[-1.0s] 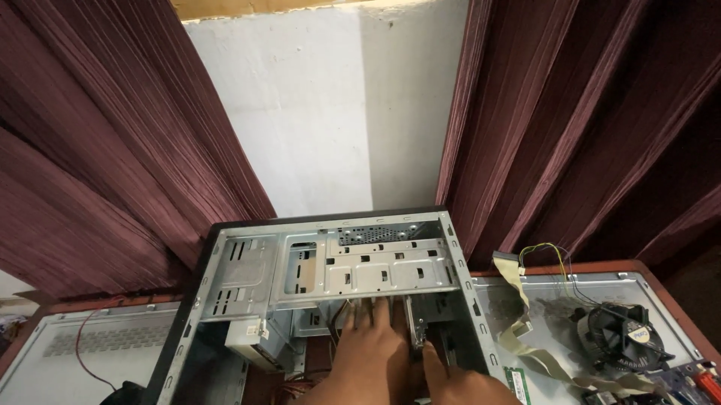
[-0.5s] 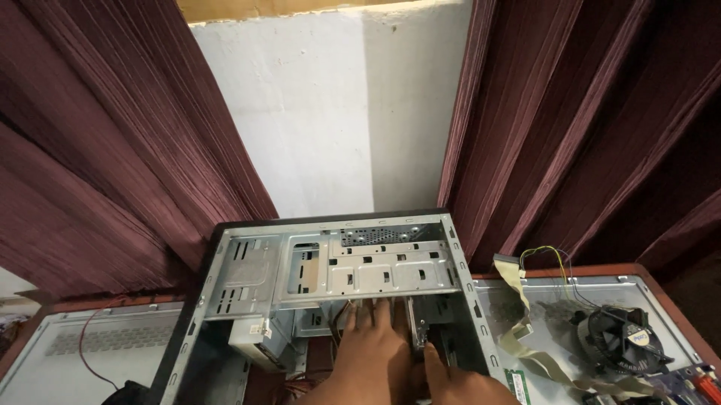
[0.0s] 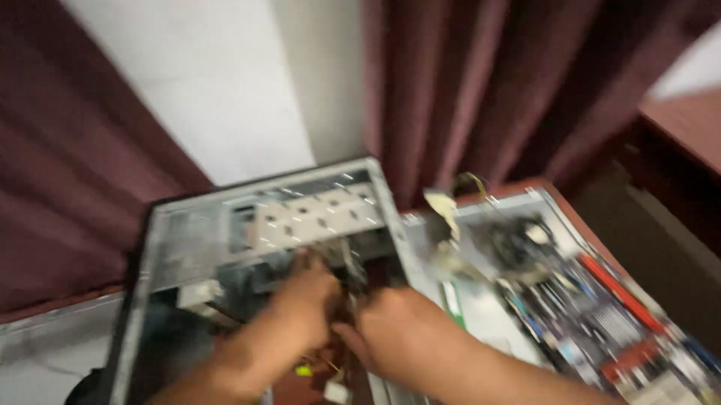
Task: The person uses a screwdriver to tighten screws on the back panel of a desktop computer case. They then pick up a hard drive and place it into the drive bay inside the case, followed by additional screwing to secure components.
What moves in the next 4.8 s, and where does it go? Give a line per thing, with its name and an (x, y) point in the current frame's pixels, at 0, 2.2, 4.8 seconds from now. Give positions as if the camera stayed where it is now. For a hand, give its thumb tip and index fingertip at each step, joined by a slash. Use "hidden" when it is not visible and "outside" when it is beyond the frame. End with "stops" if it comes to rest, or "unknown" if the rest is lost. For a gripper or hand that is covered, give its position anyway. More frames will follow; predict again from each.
hard drive: (353, 273) hidden (361, 239)
left hand: (325, 345)/(331, 310) outside outside

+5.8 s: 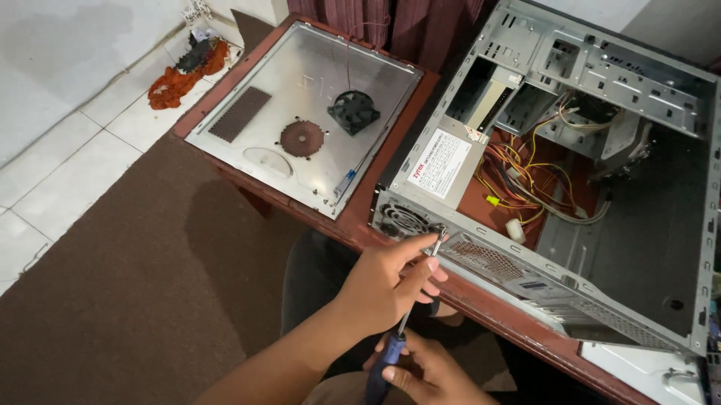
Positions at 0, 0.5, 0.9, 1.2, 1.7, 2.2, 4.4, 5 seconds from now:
left hand: (433, 265)/(440, 231) (432, 264)/(442, 232) (433, 264)/(439, 228) (434, 259)/(450, 236) (449, 265)/(454, 249) (455, 272)/(452, 260) (307, 192)/(316, 187) (363, 177)/(356, 159)
right hand: (384, 363)/(372, 347) (385, 362)/(375, 347) (387, 365)/(376, 349) (396, 371)/(373, 343) (388, 373)/(382, 364) (384, 379)/(363, 350) unknown

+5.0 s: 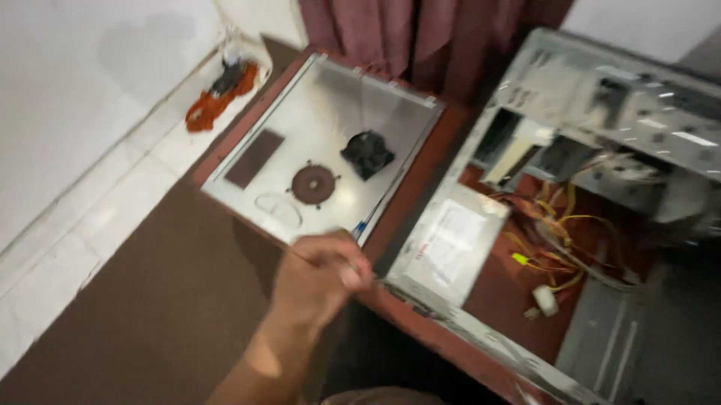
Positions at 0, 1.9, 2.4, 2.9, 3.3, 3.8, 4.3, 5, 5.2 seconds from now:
small silver screw: hidden outside (506, 359) outside outside outside outside outside outside
left hand: (360, 273)/(352, 251) outside (495, 360)/(495, 308) outside outside (711, 231)/outside outside outside outside

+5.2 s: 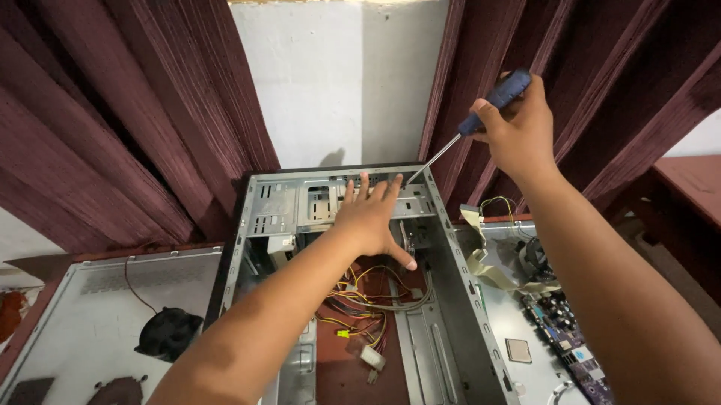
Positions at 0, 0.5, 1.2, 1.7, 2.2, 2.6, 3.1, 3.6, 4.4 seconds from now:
blue-handled screwdriver: (467, 127) (469, 126) (466, 124) (454, 117) (410, 105) (412, 107) stops
right hand: (480, 101)/(501, 85) (481, 101)/(501, 85) (478, 98)/(498, 82) (455, 96)/(517, 24) (402, 66)/(401, 24) (394, 66)/(401, 12) (386, 63)/(408, 36) (399, 54)/(401, 26) (389, 50)/(404, 33)

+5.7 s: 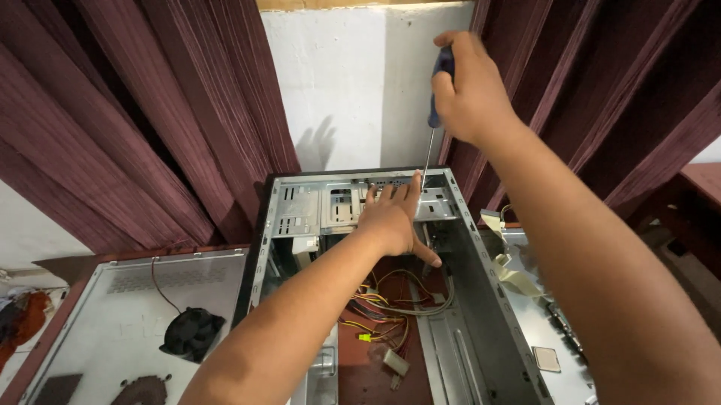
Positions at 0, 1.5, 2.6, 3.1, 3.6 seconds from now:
blue-handled screwdriver: (435, 118) (438, 119) (527, 56) (370, 204) (375, 213)
left hand: (443, 268)/(419, 171) (442, 269)/(419, 170) (407, 265)/(401, 187) (141, 350)/(149, 345) outside
right hand: (445, 74)/(438, 43) (426, 86)/(432, 42) (576, 21)/outside (407, 178)/(395, 166) (395, 195)/(382, 186)

